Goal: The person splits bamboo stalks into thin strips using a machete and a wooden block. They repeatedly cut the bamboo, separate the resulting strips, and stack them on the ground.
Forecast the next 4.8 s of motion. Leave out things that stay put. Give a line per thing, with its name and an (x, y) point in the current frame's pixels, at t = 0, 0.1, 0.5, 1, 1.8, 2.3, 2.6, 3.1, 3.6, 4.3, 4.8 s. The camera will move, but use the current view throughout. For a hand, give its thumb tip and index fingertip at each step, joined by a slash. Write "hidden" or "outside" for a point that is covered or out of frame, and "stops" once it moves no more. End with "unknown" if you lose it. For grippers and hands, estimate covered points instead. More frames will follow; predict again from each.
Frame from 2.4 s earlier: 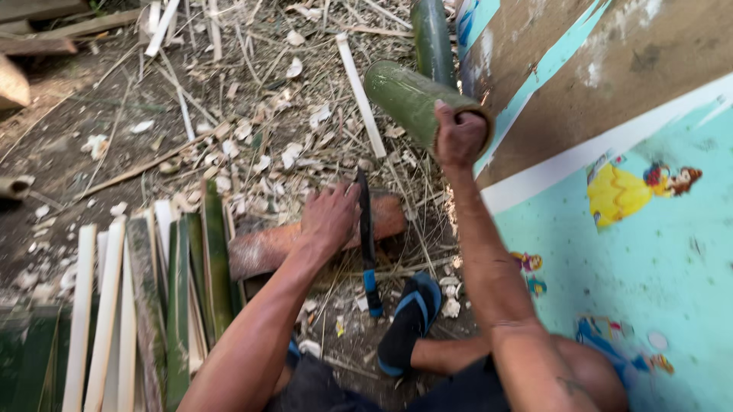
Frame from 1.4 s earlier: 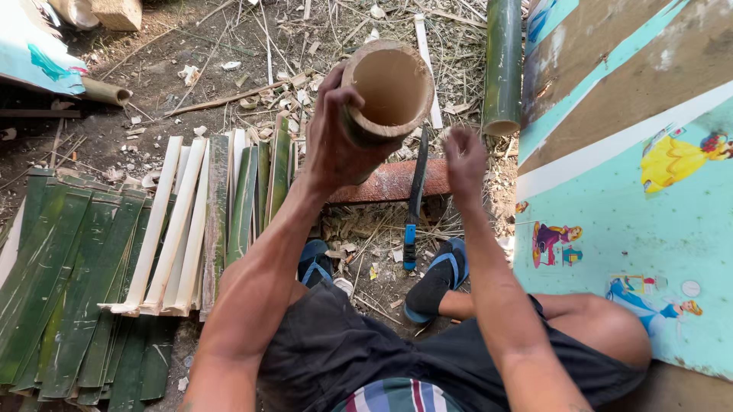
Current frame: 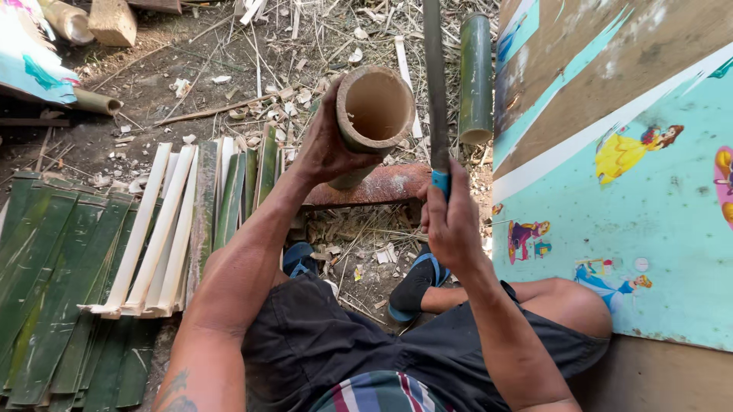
green bamboo tube: (366, 128) (366, 127) (361, 119) (367, 131) (391, 132) (367, 138) (372, 136) (368, 135) (389, 133) (371, 131) (368, 129)
machete with blue handle: (438, 120) (464, 122) (381, 104) (386, 124) (414, 144) (413, 136) (402, 136) (386, 123) (417, 124) (404, 135) (378, 126)
left hand: (382, 162)/(342, 74) (383, 159)/(338, 73) (382, 155)/(333, 64) (378, 171)/(334, 85) (406, 161)/(360, 90) (356, 173)/(346, 85) (376, 172)/(345, 84) (365, 168)/(339, 82) (394, 162)/(361, 79) (365, 170)/(349, 82) (363, 164)/(342, 79)
right hand: (434, 189)/(444, 159) (453, 199)/(460, 174) (394, 167)/(400, 163) (385, 184)/(393, 192) (414, 199)/(417, 191) (419, 198)/(427, 175) (408, 196)/(417, 179) (401, 186)/(408, 175) (424, 175)/(437, 170) (414, 205)/(425, 178) (396, 185)/(406, 173)

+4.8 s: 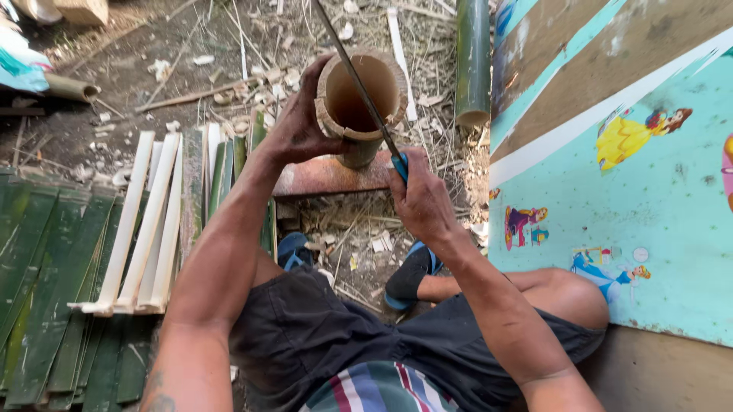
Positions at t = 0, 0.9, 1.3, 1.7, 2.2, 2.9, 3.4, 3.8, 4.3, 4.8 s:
green bamboo tube: (361, 112) (391, 117) (380, 119) (380, 117) (363, 110) (370, 104) (371, 105) (357, 115) stops
machete with blue handle: (371, 109) (400, 115) (423, 114) (414, 114) (386, 95) (397, 99) (400, 117) (407, 116) (416, 116) (388, 118)
left hand: (356, 150)/(332, 58) (398, 156)/(353, 77) (372, 163)/(358, 67) (370, 158)/(359, 55) (364, 149)/(331, 55) (389, 124)/(327, 48) (375, 151)/(341, 54) (350, 156)/(326, 61) (358, 149)/(330, 61) (359, 153)/(326, 63)
right hand: (391, 172)/(402, 158) (419, 197)/(430, 160) (430, 182)/(434, 147) (423, 175)/(429, 138) (392, 159)/(401, 150) (406, 147)/(415, 142) (410, 186)/(416, 160) (414, 187)/(421, 161) (419, 183)/(427, 166) (389, 186)/(393, 183)

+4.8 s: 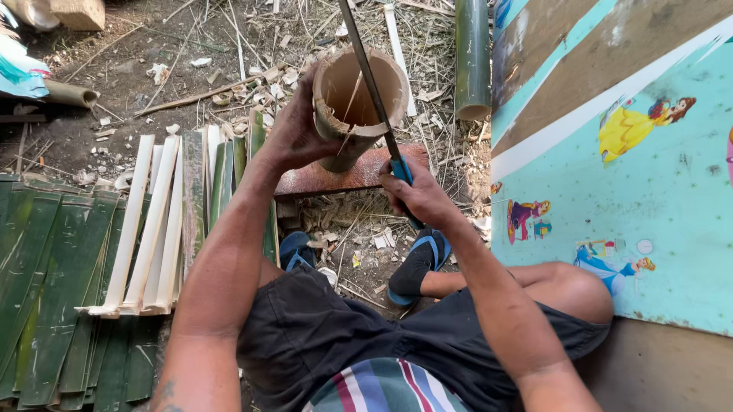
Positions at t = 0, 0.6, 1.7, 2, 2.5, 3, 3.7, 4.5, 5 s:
green bamboo tube: (354, 112) (356, 102) (346, 107) (350, 110) (352, 108) (350, 103) (345, 99) (329, 117) (357, 110)
machete with blue handle: (381, 114) (410, 114) (361, 111) (395, 107) (366, 98) (364, 97) (382, 185) (375, 209) (375, 209)
left hand: (354, 151)/(318, 61) (379, 140)/(324, 54) (381, 138)/(300, 70) (349, 150)/(309, 53) (349, 149)/(307, 51) (362, 145)/(307, 57) (369, 129)/(298, 52) (377, 89)/(369, 69) (416, 101)/(413, 82)
right hand: (385, 183)/(389, 179) (415, 187)/(423, 162) (376, 180)/(388, 171) (409, 174)/(418, 155) (387, 169)/(395, 157) (391, 155)/(399, 150) (376, 180)/(406, 152) (326, 131)/(353, 109) (367, 143)/(388, 132)

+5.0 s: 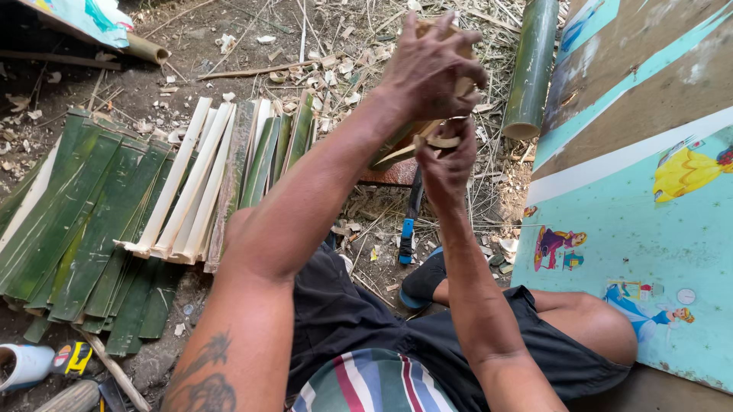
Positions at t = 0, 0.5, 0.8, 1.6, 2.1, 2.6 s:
green bamboo tube: (415, 105) (449, 94) (392, 116) (384, 96) (388, 87) (395, 112)
split bamboo strips: (415, 149) (450, 162) (434, 206) (473, 170) (423, 145) (404, 164)
left hand: (475, 106)/(476, 87) (498, 103)/(504, 93) (454, 37)/(454, 27) (444, 63)/(438, 36) (461, 103)/(460, 68) (416, 84)/(389, 96)
right hand: (418, 138)/(441, 131) (449, 160)/(475, 156) (443, 209)/(472, 202) (506, 150)/(535, 147) (405, 121)/(416, 108) (407, 132)/(433, 123)

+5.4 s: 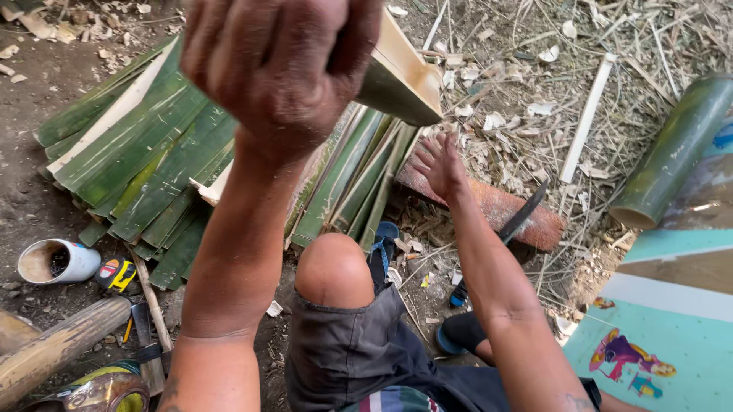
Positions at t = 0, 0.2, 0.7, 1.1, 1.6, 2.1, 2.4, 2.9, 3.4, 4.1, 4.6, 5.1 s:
green bamboo tube: (395, 74) (418, 104) (508, 193) (502, 174) (515, 174) (492, 200) (462, 186) (523, 230) (434, 156) (477, 199) (489, 186) hidden
bundle of bamboo strips: hidden hidden hidden (580, 328) (612, 361) (597, 350) (594, 328) (619, 400) (601, 378) (525, 329) outside (622, 404)
left hand: (400, 1)/(362, 8) (496, 75)/(451, 71) (618, 179)/(595, 158) (593, 129)/(552, 134) (607, 209)/(563, 202) (581, 162)/(540, 161) (491, 100)/(464, 118) (603, 194)/(585, 180) (426, 38)/(427, 35) (453, 87)/(488, 103) (572, 172)/(552, 160) (590, 218)/(601, 203)
right hand: (453, 135)/(441, 136) (471, 163)/(459, 158) (531, 185)/(558, 168) (519, 256)/(550, 255) (565, 258)/(602, 252) (528, 237)/(563, 235) (656, 306)/(673, 319) (551, 243)/(600, 235) (599, 297)/(630, 306) (494, 258)/(525, 250) (627, 340)/(681, 337) (557, 242)/(605, 240)

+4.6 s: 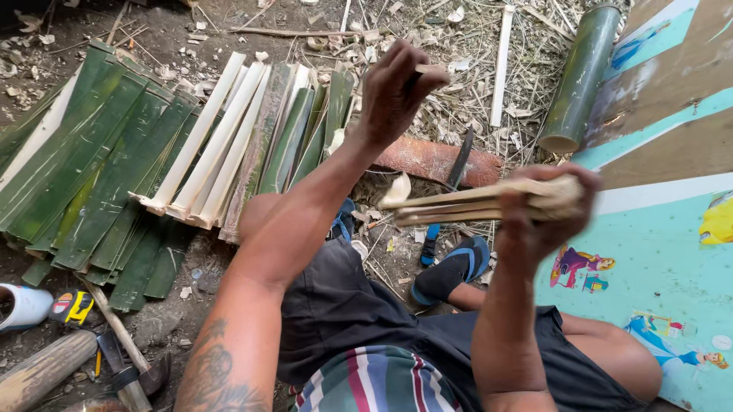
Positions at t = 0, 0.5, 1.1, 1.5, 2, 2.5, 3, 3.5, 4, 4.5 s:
green bamboo tube: (581, 79) (581, 79) (581, 79) (581, 79) (581, 79) (581, 79) (581, 79) (494, 40) (613, 82) (457, 103)
bundle of bamboo strips: (481, 205) (430, 166) (294, 54) (232, 88) (267, 125) (181, 238) stops
left hand: (442, 75)/(428, 72) (463, 107)/(472, 96) (344, 135)/(338, 45) (279, 119)/(228, 54) (280, 172)/(254, 143) (328, 156)/(325, 136) (436, 159)/(438, 136) (444, 211)/(440, 190) (512, 144)/(519, 83) (479, 149)/(478, 38)
right hand: (505, 190)/(546, 177) (447, 139)/(481, 124) (437, 36)/(467, 5) (328, 128)/(334, 131) (293, 203)/(310, 187) (346, 159)/(350, 156) (440, 126)/(433, 129) (508, 117)/(503, 118) (693, 130)/(692, 133) (541, 121)/(550, 93)

